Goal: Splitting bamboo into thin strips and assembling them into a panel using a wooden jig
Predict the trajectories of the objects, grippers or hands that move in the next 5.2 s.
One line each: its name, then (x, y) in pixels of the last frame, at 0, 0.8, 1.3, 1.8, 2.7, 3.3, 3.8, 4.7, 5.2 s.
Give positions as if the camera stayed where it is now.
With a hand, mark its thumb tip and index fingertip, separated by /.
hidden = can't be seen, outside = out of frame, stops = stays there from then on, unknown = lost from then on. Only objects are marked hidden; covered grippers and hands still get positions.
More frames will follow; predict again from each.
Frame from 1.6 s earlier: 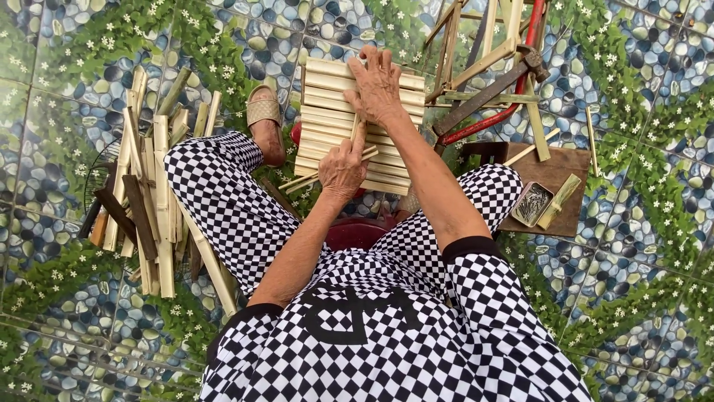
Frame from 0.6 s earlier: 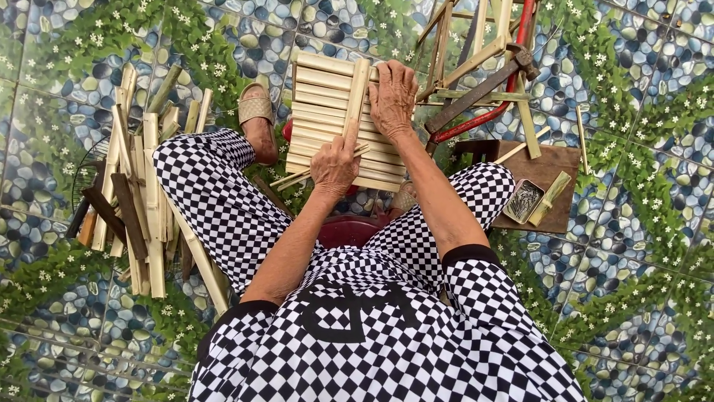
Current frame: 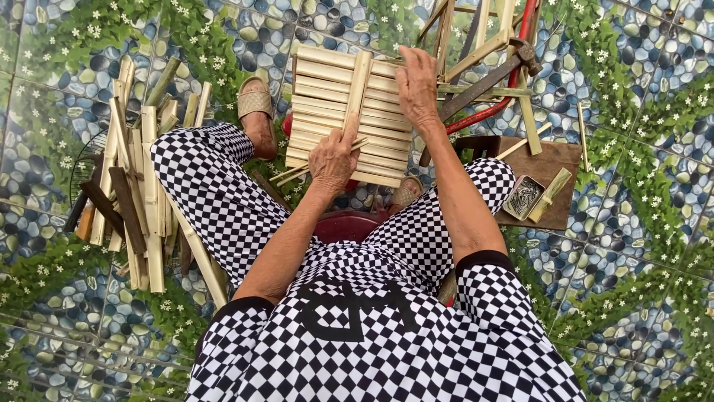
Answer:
thin green bamboo strip: (321, 164) (275, 131) (280, 97) (284, 105) (280, 110) (283, 116) (281, 135) (282, 155) (283, 154)
thin green bamboo strip: (318, 160) (273, 128) (278, 95) (282, 104) (277, 109) (281, 115) (279, 133) (277, 151) (278, 150)
left hand: (351, 143)/(354, 113) (295, 95)/(287, 99) (301, 85)/(290, 90) (300, 95)/(293, 98) (299, 110)/(293, 111) (296, 111)/(290, 113) (295, 108)/(288, 121) (299, 120)/(288, 129) (301, 119)/(287, 126)
right hand: (402, 68)/(401, 46) (414, 103)/(416, 100) (412, 102)/(410, 109) (413, 104)/(411, 117) (409, 123)/(408, 133) (411, 123)/(408, 133) (414, 139)/(409, 145) stops

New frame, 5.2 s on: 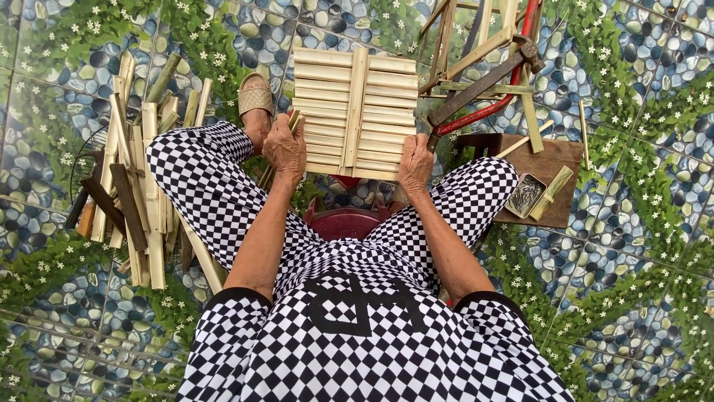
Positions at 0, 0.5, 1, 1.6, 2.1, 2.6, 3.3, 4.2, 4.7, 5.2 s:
thin green bamboo strip: (283, 152) (299, 107) (296, 100) (328, 75) (379, 99) (394, 114) (394, 117) stops
thin green bamboo strip: (279, 147) (297, 102) (296, 94) (319, 79) (325, 99) (326, 111) stops
left hand: (302, 117)/(288, 124) (317, 83)/(320, 52) (323, 90)/(328, 57) (338, 34)/(345, 47) (324, 55)/(348, 62) (324, 81)/(318, 72) (386, 116)/(395, 82) (381, 114)/(392, 76) (382, 117)/(392, 77) (391, 112)/(398, 79)
right hand: (413, 136)/(410, 146) (367, 110)/(376, 74) (367, 107)/(378, 72) (375, 103)/(372, 93) (379, 131)/(374, 131) (390, 135)/(398, 128) (394, 133)/(406, 124) (384, 137)/(395, 111) stops

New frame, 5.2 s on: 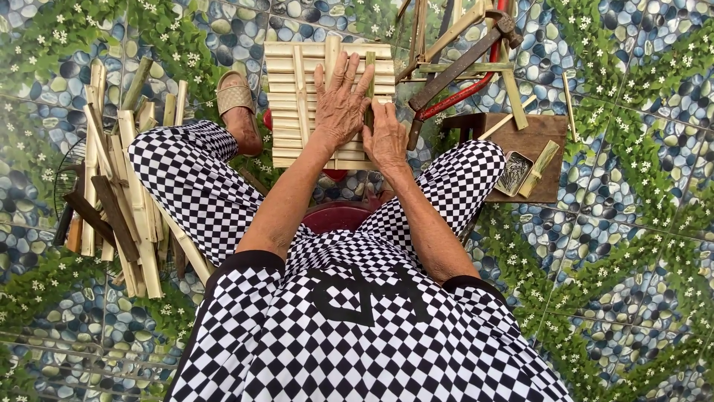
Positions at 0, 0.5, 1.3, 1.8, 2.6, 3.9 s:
left hand: (370, 100)/(373, 65) (368, 99)/(372, 64) (370, 98)/(372, 65) (371, 97)/(372, 65) (353, 324)/(389, 306) (361, 128)/(380, 108)

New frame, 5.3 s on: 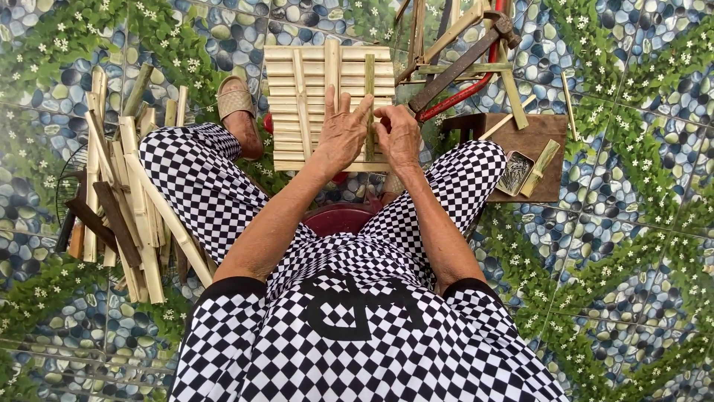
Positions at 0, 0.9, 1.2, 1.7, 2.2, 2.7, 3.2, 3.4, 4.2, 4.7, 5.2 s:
thin green bamboo strip: (302, 105) (302, 105) (302, 105) (303, 106) (300, 103) (291, 102) (283, 104) stops
left hand: (359, 133)/(369, 109) (354, 136)/(368, 106) (352, 136)/(367, 116) (297, 124)/(272, 95) (305, 115)/(287, 116) (292, 114)/(280, 120) (294, 115)/(282, 123) (293, 115)/(281, 118) (292, 112)/(276, 111) stops

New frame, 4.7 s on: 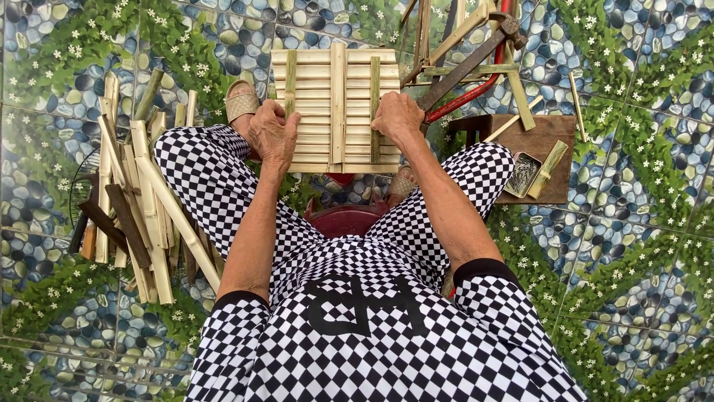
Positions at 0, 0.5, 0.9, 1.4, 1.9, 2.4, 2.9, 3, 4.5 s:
thin green bamboo strip: (375, 109) (375, 109) (375, 110) (374, 110) (374, 110) (397, 108) (416, 109) (419, 109) (465, 69)
thin green bamboo strip: (289, 106) (289, 106) (289, 107) (286, 108) (275, 104) (326, 117) (331, 115) (331, 114) (268, 109)
left hand: (298, 114)/(282, 115) (295, 115)/(281, 115) (297, 114)/(285, 116) (285, 115)/(279, 116) (284, 118)/(276, 104) (351, 126)/(327, 114) (348, 125)/(330, 115) (347, 125)/(329, 116) (302, 86)/(316, 102)
right hand: (376, 125)/(375, 122) (376, 124)/(375, 122) (377, 125)/(373, 123) (380, 124)/(381, 119) (381, 126)/(380, 129) (399, 128)/(400, 129) (414, 123)/(418, 124) (416, 124)/(420, 126) (438, 89)/(434, 82)

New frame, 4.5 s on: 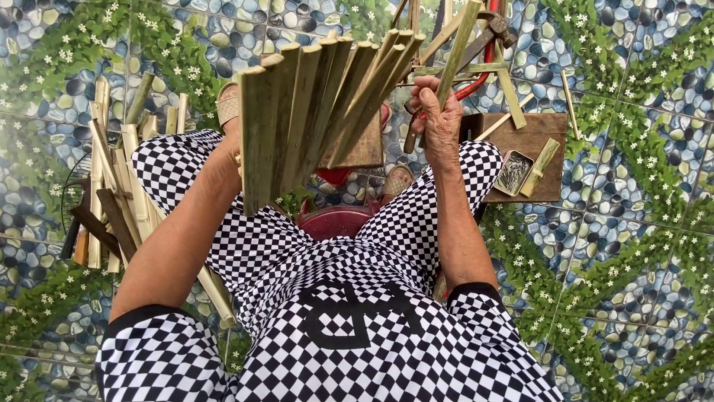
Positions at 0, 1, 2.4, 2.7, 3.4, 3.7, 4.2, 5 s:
bamboo slat panel: (318, 112) (341, 122) (330, 109) stops
thin green bamboo strip: (450, 69) (418, 147) (388, 181) (442, 155) (589, 199) (542, 208) (515, 197) (540, 208)
thin green bamboo strip: (254, 112) (270, 89) (302, 61) (353, 111) (566, 141) (543, 161) (523, 156) (524, 156)
left hand: (288, 88)/(303, 104) (289, 91)/(276, 97) (313, 56)/(311, 44) (363, 117)/(355, 111) (416, 141)/(426, 133) (377, 147)/(380, 145) (319, 136)/(322, 133) (294, 125)/(275, 100)
right hand: (423, 90)/(419, 82) (388, 156)/(393, 156) (371, 180)/(370, 169) (416, 165)/(415, 155) (561, 194)/(547, 192) (530, 196)/(521, 194) (507, 184)/(497, 181) (528, 201)/(517, 201)

